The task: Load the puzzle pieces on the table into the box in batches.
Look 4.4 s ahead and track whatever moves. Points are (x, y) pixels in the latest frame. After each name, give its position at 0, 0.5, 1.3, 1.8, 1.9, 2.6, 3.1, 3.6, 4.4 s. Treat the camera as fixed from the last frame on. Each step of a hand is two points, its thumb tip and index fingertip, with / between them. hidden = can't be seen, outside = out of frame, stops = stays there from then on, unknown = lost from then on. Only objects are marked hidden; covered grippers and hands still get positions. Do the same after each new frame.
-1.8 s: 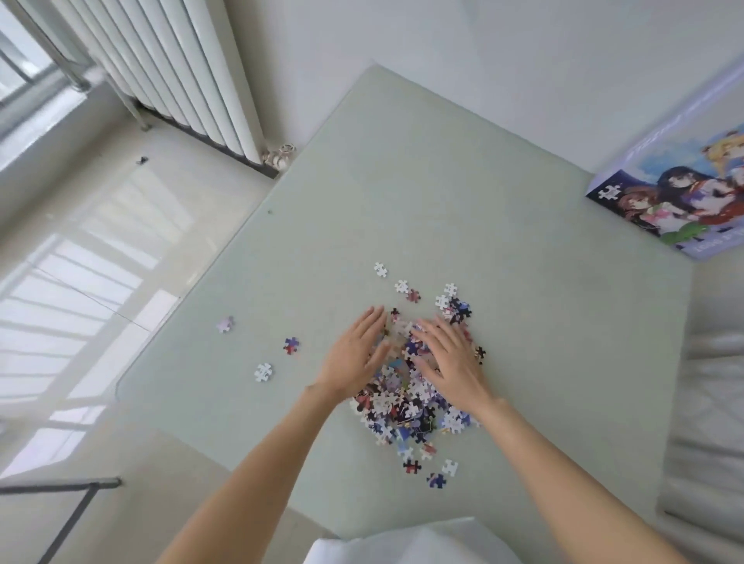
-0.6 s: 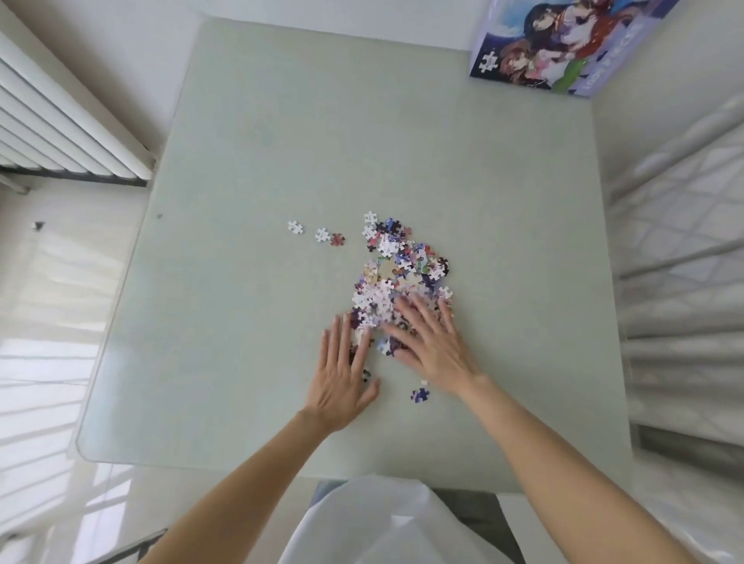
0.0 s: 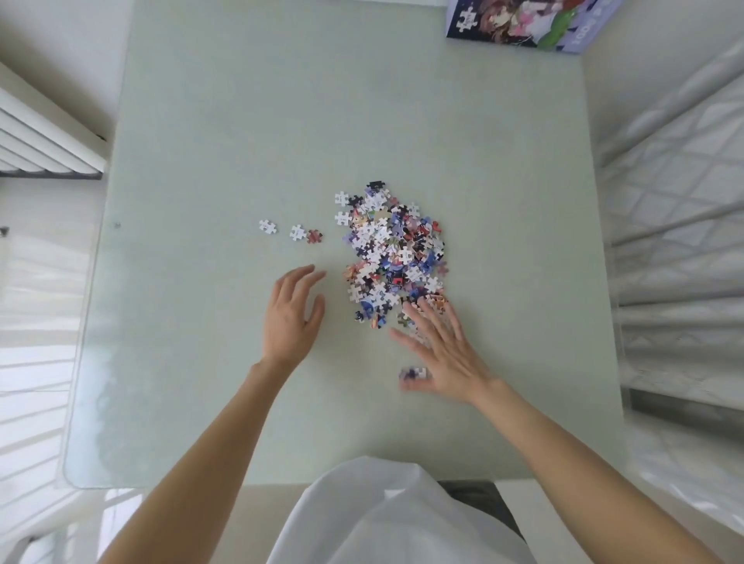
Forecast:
pile of puzzle pieces: (393, 256) (397, 227) (417, 250) (431, 216) (431, 210) (446, 197) (530, 44) stops
handful of puzzle pieces: hidden hidden hidden hidden hidden (394, 244) (390, 249) (371, 249) (381, 241)
handful of puzzle pieces: hidden hidden hidden hidden hidden (422, 233) (423, 226) (432, 232) (470, 214)
left hand: (319, 292)/(319, 271) (383, 244)/(367, 210) (372, 325)/(371, 295) (404, 267)/(371, 218) (409, 264)/(378, 216) (415, 265)/(393, 225) (407, 260)/(398, 234) (387, 256)/(381, 237) (400, 248)/(398, 236)
right hand: (397, 374)/(393, 320) (409, 331)/(413, 301) (448, 319)/(446, 295) (419, 264)/(440, 200) (410, 265)/(421, 201) (412, 252)/(416, 219) (409, 239)/(408, 224) (425, 244)/(419, 222) (449, 227)/(450, 208)

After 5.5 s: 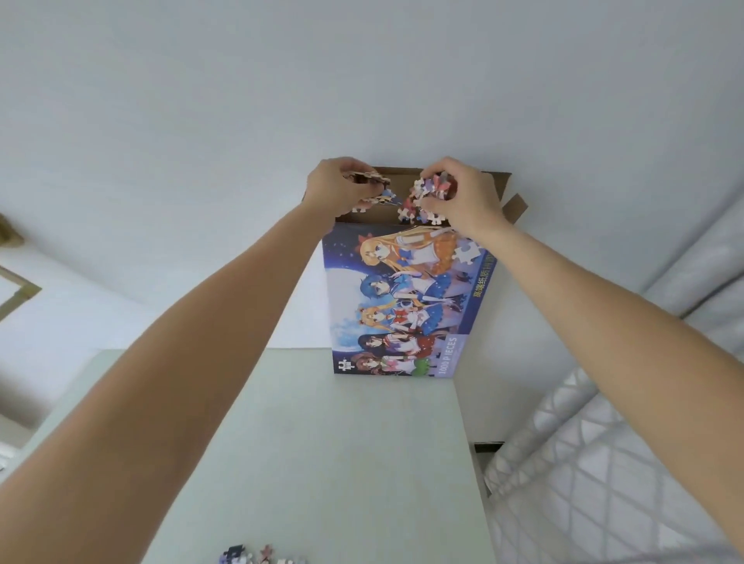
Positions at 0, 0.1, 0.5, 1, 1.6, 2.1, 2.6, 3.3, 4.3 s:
pile of puzzle pieces: (253, 557) (253, 557) (253, 557) (253, 557) (253, 557) (253, 557) outside outside outside
handful of puzzle pieces: (371, 191) (375, 189) (382, 207) (379, 212) hidden hidden hidden hidden hidden
handful of puzzle pieces: (427, 198) (426, 199) (427, 215) (400, 214) hidden hidden hidden hidden hidden
left hand: (382, 191)/(372, 175) (380, 189)/(376, 172) (374, 205)/(386, 194) (381, 208)/(374, 214) (355, 205)/(362, 207) (241, 539)/(239, 494) outside/(225, 555) outside outside
right hand: (422, 199)/(423, 177) (422, 207)/(412, 189) (431, 212)/(403, 206) (390, 210)/(391, 215) (396, 224)/(386, 219) (318, 551)/(307, 509) outside outside outside

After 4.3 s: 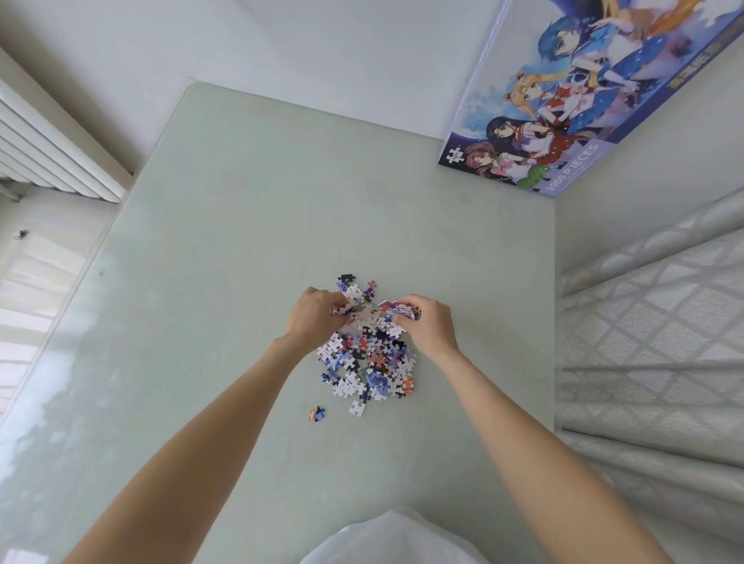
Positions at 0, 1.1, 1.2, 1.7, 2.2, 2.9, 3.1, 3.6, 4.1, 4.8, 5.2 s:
pile of puzzle pieces: (365, 355) (365, 355) (365, 355) (365, 355) (365, 355) (365, 355) (365, 355) (365, 350) (356, 345) (356, 340) (353, 329)
handful of puzzle pieces: (343, 310) outside outside outside hidden hidden hidden hidden hidden hidden hidden
handful of puzzle pieces: (401, 310) outside outside outside outside hidden hidden hidden hidden hidden hidden
left hand: (351, 312)/(347, 298) outside outside outside outside outside (450, 143)/(453, 128) (349, 382)/(331, 308) (355, 391)/(351, 337) (351, 382)/(347, 345) (343, 374)/(341, 352)
right hand: (395, 314)/(397, 300) outside outside outside outside outside (487, 166)/(479, 144) (382, 382)/(406, 333) (351, 384)/(369, 345) (353, 377)/(362, 351) (348, 376)/(353, 358)

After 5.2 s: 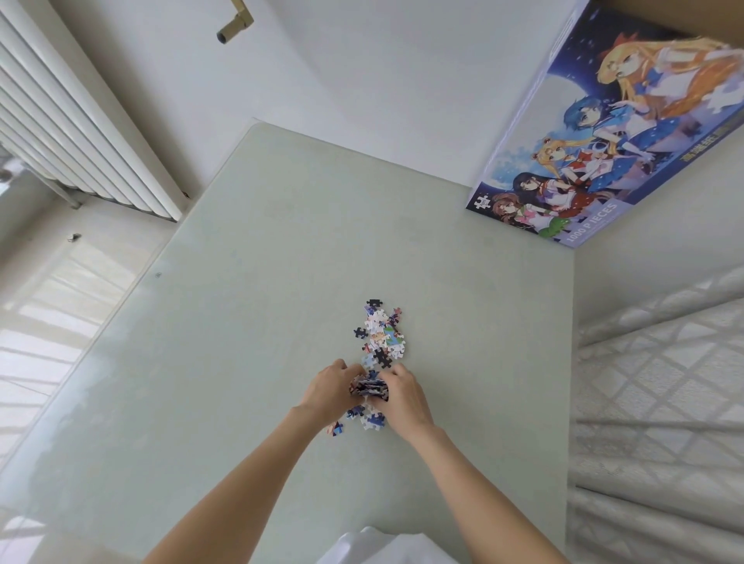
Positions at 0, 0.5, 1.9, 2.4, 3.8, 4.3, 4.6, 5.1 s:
pile of puzzle pieces: (378, 358) (378, 358) (378, 358) (378, 358) (378, 358) (378, 358) (378, 369) (369, 403)
handful of puzzle pieces: (359, 387) (353, 382) (522, 150) outside hidden hidden hidden hidden
handful of puzzle pieces: (379, 388) (379, 381) (603, 172) outside hidden hidden hidden hidden
pink and white puzzle piece: hidden hidden hidden hidden (530, 250) (471, 299) (423, 311) hidden
left hand: (364, 392)/(363, 371) (359, 390)/(353, 387) (532, 153)/(526, 152) outside (608, 27)/(621, 12) (385, 302)/(387, 283) (378, 333)/(380, 296) (357, 444)/(368, 364)
right hand: (368, 394)/(374, 378) (366, 383)/(366, 373) (608, 161)/(602, 155) outside (702, 25)/(673, 28) (469, 307)/(460, 290) (421, 323)/(421, 304) (377, 440)/(375, 370)

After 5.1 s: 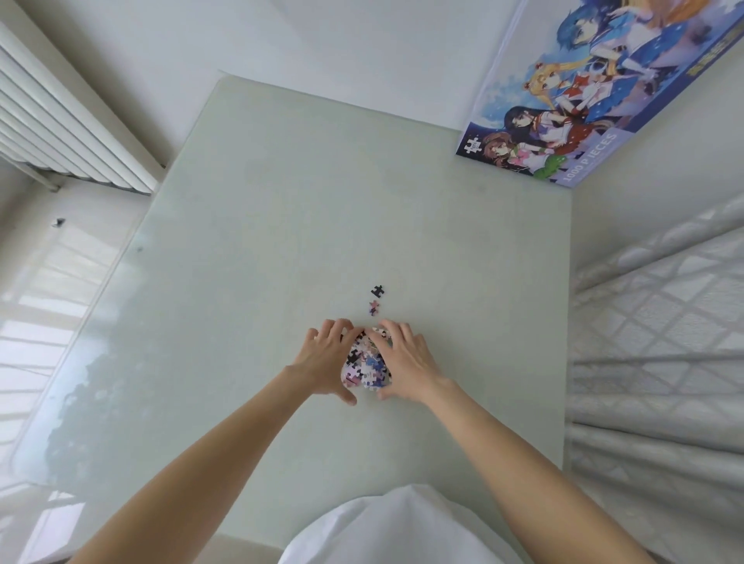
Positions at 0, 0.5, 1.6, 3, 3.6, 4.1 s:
pile of puzzle pieces: (366, 361) (370, 374) (371, 380) (371, 389) stops
handful of puzzle pieces: hidden hidden (365, 369) (541, 133) outside outside
handful of puzzle pieces: hidden hidden (382, 373) (620, 145) outside outside
left hand: (357, 400)/(363, 322) (365, 397)/(365, 334) (370, 385)/(366, 355) (539, 145)/(544, 134) outside outside
right hand: (377, 395)/(370, 328) (376, 395)/(399, 338) (372, 388)/(383, 360) (622, 139)/(607, 150) outside outside

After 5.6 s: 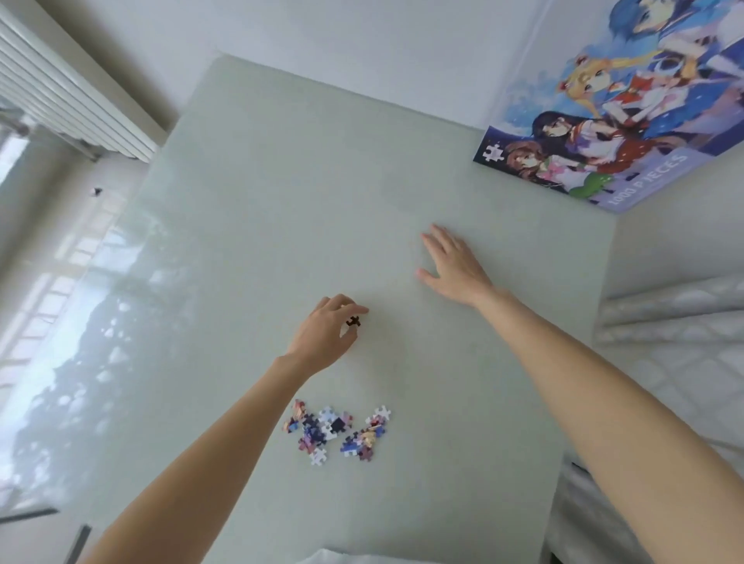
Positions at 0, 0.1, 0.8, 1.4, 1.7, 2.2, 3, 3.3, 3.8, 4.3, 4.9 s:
pile of puzzle pieces: (335, 430) (335, 430) (327, 434) (331, 441) (322, 447) (322, 453) (339, 488) (339, 488) (334, 479) (325, 488) (320, 490)
handful of puzzle pieces: hidden hidden hidden hidden hidden (315, 451) (293, 466) (303, 471) (309, 472) (315, 474) (313, 479)
handful of puzzle pieces: hidden hidden hidden hidden hidden (332, 449) (346, 443) (359, 467) (348, 459) (343, 470) (340, 475)
black puzzle piece: (353, 321) (350, 343) hidden hidden hidden hidden hidden hidden hidden hidden hidden
left hand: (353, 324)/(366, 311) (348, 345)/(364, 332) (313, 476)/(281, 392) (312, 466)/(297, 406) (313, 464)/(307, 419) (311, 456)/(313, 432) (301, 468)/(300, 468) (311, 476)/(307, 456) (310, 476)/(305, 457) stops
right hand: (419, 266)/(427, 230) (390, 319)/(393, 281) (355, 464)/(365, 405) (357, 471)/(357, 419) (324, 469)/(332, 422) (323, 468)/(332, 428) (338, 455)/(351, 450) (351, 478)/(360, 474) (342, 480)/(351, 449) (344, 474)/(349, 450) (345, 478)/(342, 459)

